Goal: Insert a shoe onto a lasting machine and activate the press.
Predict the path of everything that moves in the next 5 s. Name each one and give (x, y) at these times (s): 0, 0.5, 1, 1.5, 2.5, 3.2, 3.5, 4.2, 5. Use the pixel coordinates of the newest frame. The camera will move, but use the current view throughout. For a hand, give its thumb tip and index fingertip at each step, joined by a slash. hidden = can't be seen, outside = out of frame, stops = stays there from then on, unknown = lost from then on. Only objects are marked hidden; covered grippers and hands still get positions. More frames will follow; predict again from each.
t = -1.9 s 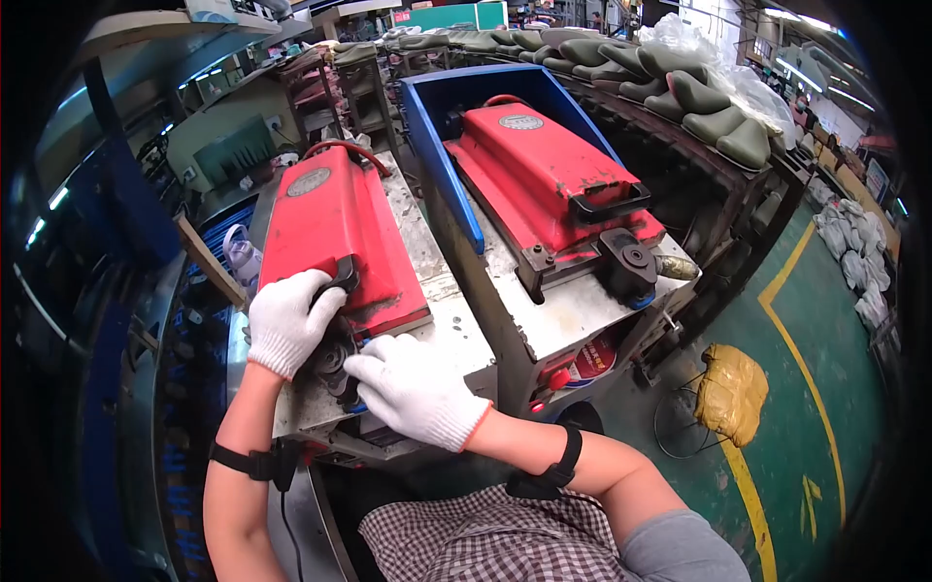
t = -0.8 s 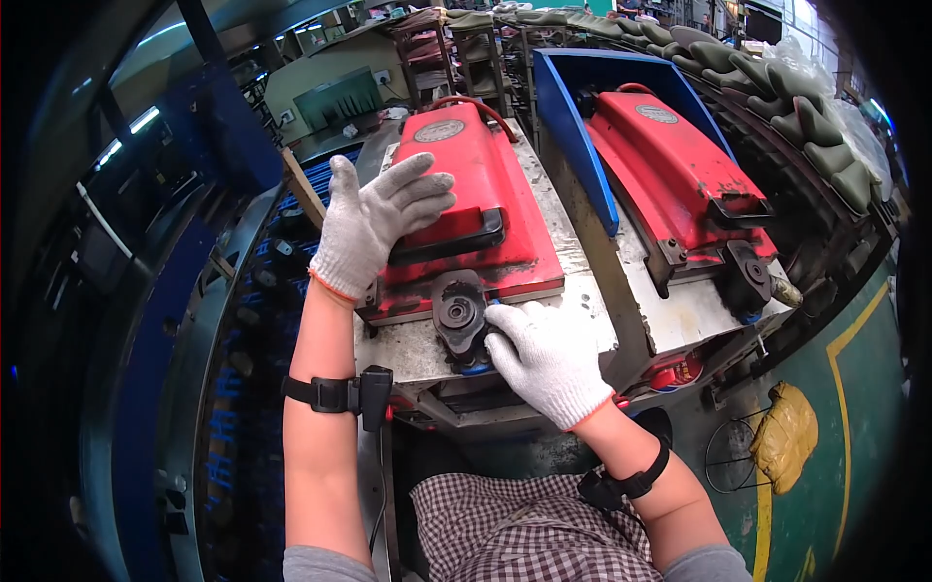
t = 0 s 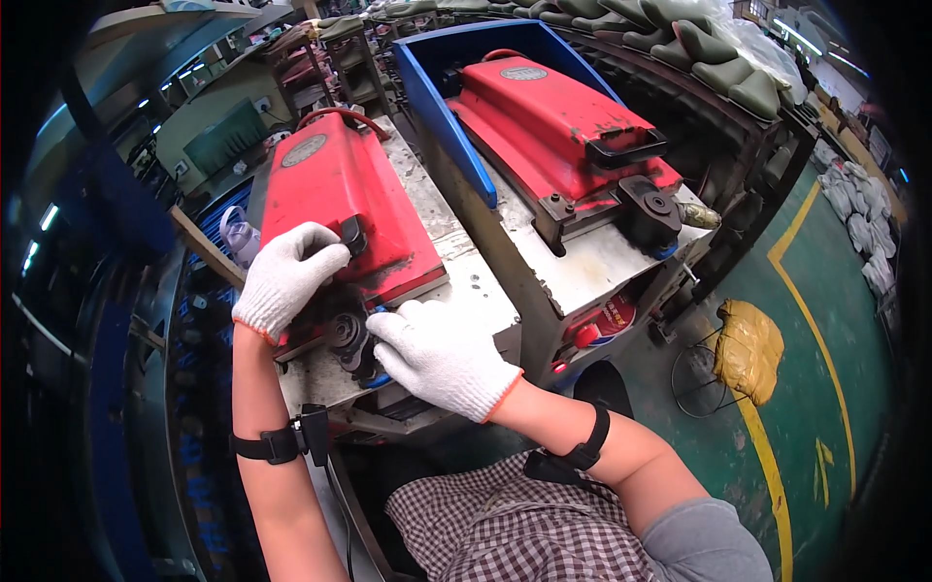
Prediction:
left hand: (340, 254)/(339, 253) (353, 257)/(335, 266) (356, 257)/(337, 264) (355, 258)/(335, 263) (357, 260)/(338, 264) (355, 257)/(338, 262) (353, 260)/(337, 274) (353, 260)/(338, 275) (358, 255)/(343, 265)
right hand: (384, 349)/(381, 324) (383, 349)/(382, 324) (384, 348)/(381, 325) (384, 349)/(381, 325) (386, 348)/(384, 323) (395, 331)/(371, 326) (390, 347)/(359, 338) (381, 344)/(360, 341) (317, 418)/(312, 381)

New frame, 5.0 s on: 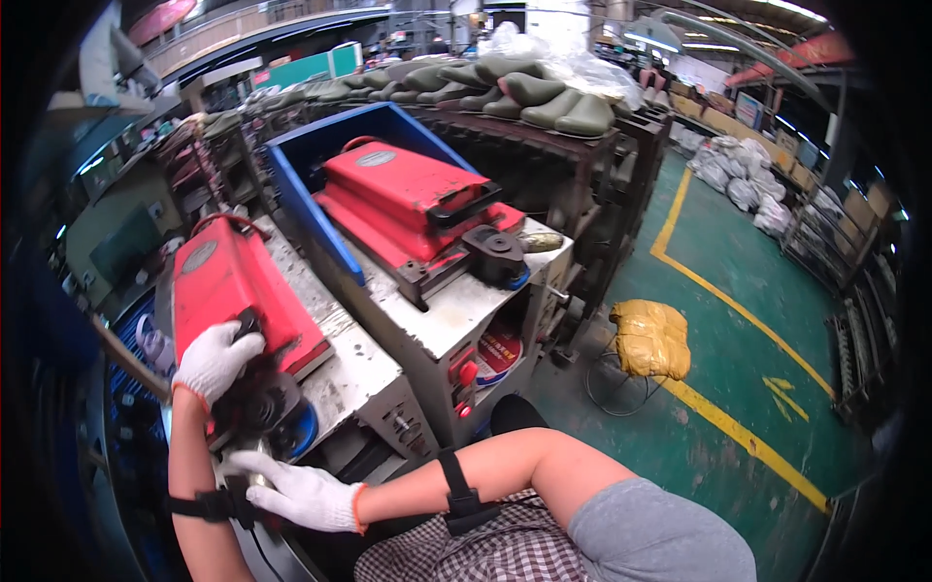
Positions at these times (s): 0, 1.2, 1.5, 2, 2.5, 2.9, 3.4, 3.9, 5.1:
red press lid with black handle: (237, 298) (132, 259) (132, 259) (132, 259) (132, 259) (132, 259) (132, 259) (132, 259) (145, 231)
black shoe with olive sole: hidden (231, 319) (183, 409) (162, 531) (165, 557) (168, 555) (168, 555) hidden hidden
black shoe with olive sole: hidden hidden hidden hidden hidden hidden hidden outside (220, 305)
left hand: (259, 344)/(249, 356) (183, 400)/(145, 363) (162, 443)/(184, 401) (147, 525)/(151, 522) (180, 554)/(171, 572) unknown
right hand: (258, 493)/(246, 464) (233, 294)/(228, 291) (186, 359)/(174, 361) (367, 204)/(338, 178) (333, 282)/(302, 269) (325, 290)/(303, 279) (387, 264)/(362, 254) (293, 332)/(279, 331) (211, 344)/(219, 302)

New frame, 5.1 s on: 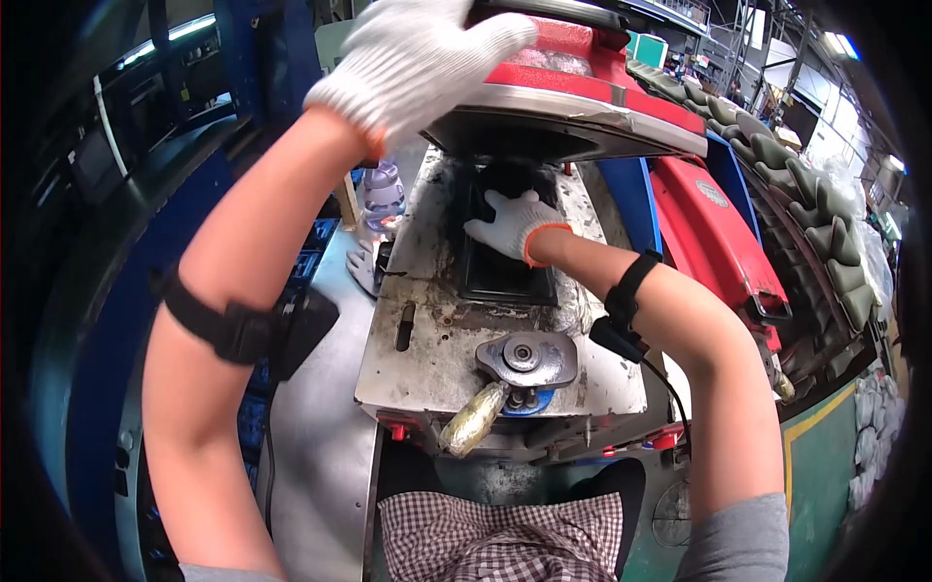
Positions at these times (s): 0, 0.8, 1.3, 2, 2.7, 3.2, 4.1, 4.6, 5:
red press lid with black handle: (561, 87) (519, 212) (518, 210) stops
red press lid with black handle: (714, 240) (714, 240) (714, 240) (714, 240) (725, 150) (708, 140) stops
cam lock lever with taped handle: (510, 375) (510, 375) (532, 381) (542, 370) stops
cam lock lever with taped handle: (776, 375) (776, 375) (776, 375) (753, 370) (761, 379) stops
black shoe with olive sole: hidden hidden hidden hidden (710, 264) (766, 304) (254, 381) (206, 364) (215, 364)
left hand: (511, 30)/outside (585, 266)/(539, 273) (562, 294)/(528, 279) (696, 343)/(709, 315) (820, 194)/(828, 146) (847, 239)/(831, 163) (239, 373)/(244, 374) (223, 363)/(199, 368) (175, 436)/(181, 488)
right hand: (467, 228)/(495, 195) (473, 474)/(448, 456) (554, 412)/(528, 419) (758, 399)/(763, 388) (723, 285)/(733, 255) (801, 288)/(769, 287) (709, 393)/(690, 344) (659, 381)/(644, 373) (659, 371)/(664, 351)

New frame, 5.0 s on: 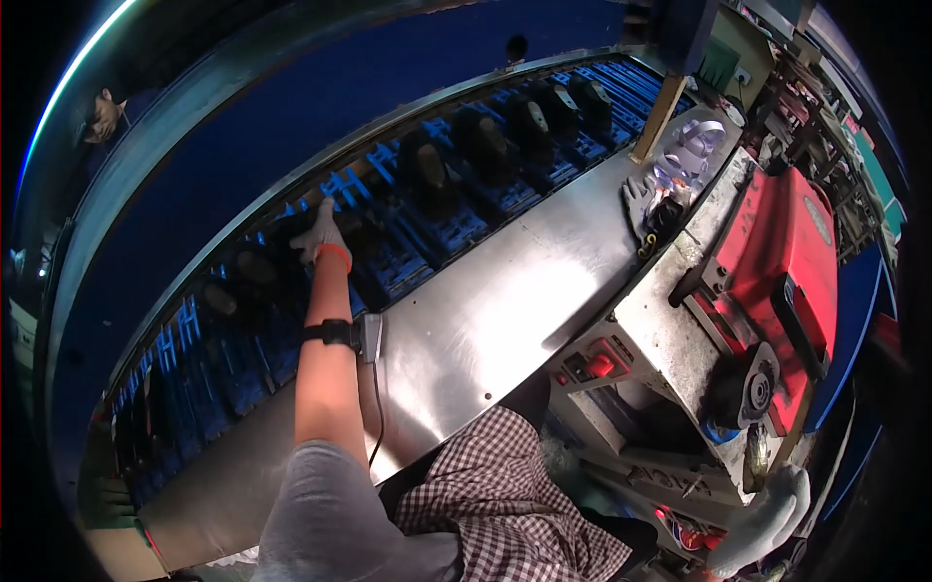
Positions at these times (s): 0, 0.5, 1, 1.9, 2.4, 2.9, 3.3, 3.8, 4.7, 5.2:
red press lid with black handle: (888, 346) (888, 346) (888, 346) (893, 345) (857, 412) (828, 410) (838, 413) (842, 426) stops
black shoe with olive sole: (313, 236) (363, 266) (826, 502) (830, 446) (845, 498) hidden hidden hidden hidden hidden
left hand: (332, 203)/(292, 250) (329, 259)/(361, 243) (779, 530)/(797, 390) unknown
right hand: (784, 485)/(794, 473) (784, 506)/(786, 485) (783, 569)/(820, 479) (825, 439)/(840, 427) (786, 555)/(803, 539) (745, 575)/(761, 567) unknown

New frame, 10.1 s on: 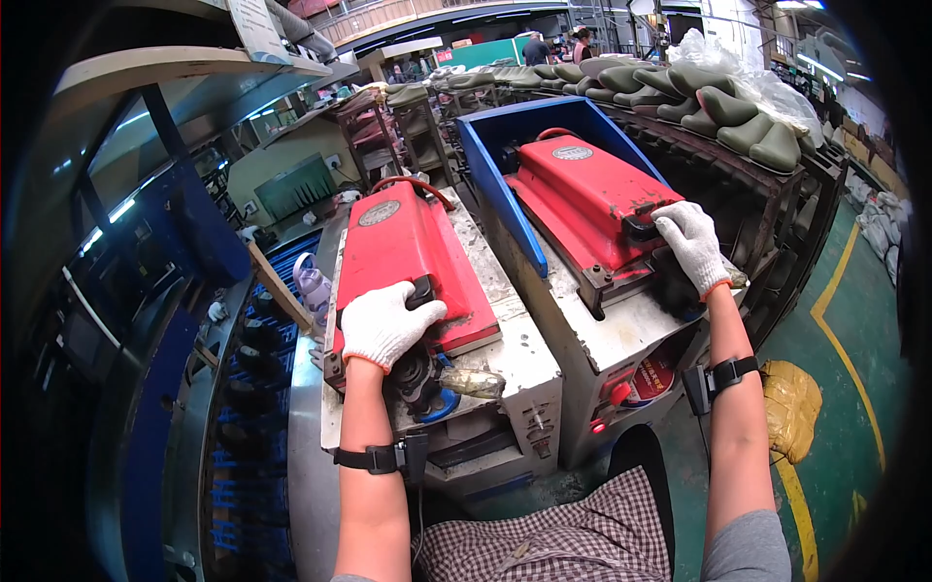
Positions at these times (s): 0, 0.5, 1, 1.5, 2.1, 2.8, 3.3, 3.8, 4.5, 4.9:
red press lid with black handle: (403, 262) (403, 262) (403, 262) (403, 262) (403, 262) (403, 262) (394, 270) (387, 258) (323, 177) (323, 177)
cam lock lever with taped handle: (431, 375) (431, 375) (431, 375) (431, 375) (431, 375) (431, 375) (409, 390) (390, 408) stops
black shoe with olive sole: hidden hidden hidden hidden hidden hidden hidden (378, 336) (386, 265) (272, 409)
left hand: (444, 309)/(414, 308) (444, 310)/(412, 310) (444, 309)/(413, 309) (443, 310)/(414, 307) (442, 311)/(411, 309) (442, 303)/(421, 304) (443, 305)/(429, 300) (386, 229)/(379, 209) (331, 339)/(312, 309) (262, 424)/(272, 393)
right hand: (663, 222)/(659, 218) (662, 223)/(659, 218) (662, 223)/(659, 218) (662, 223)/(659, 218) (661, 223)/(659, 218) (547, 313)/(537, 296) (416, 454)/(415, 395) (429, 382)/(418, 361) (396, 219)/(401, 241) (314, 407)/(306, 359)

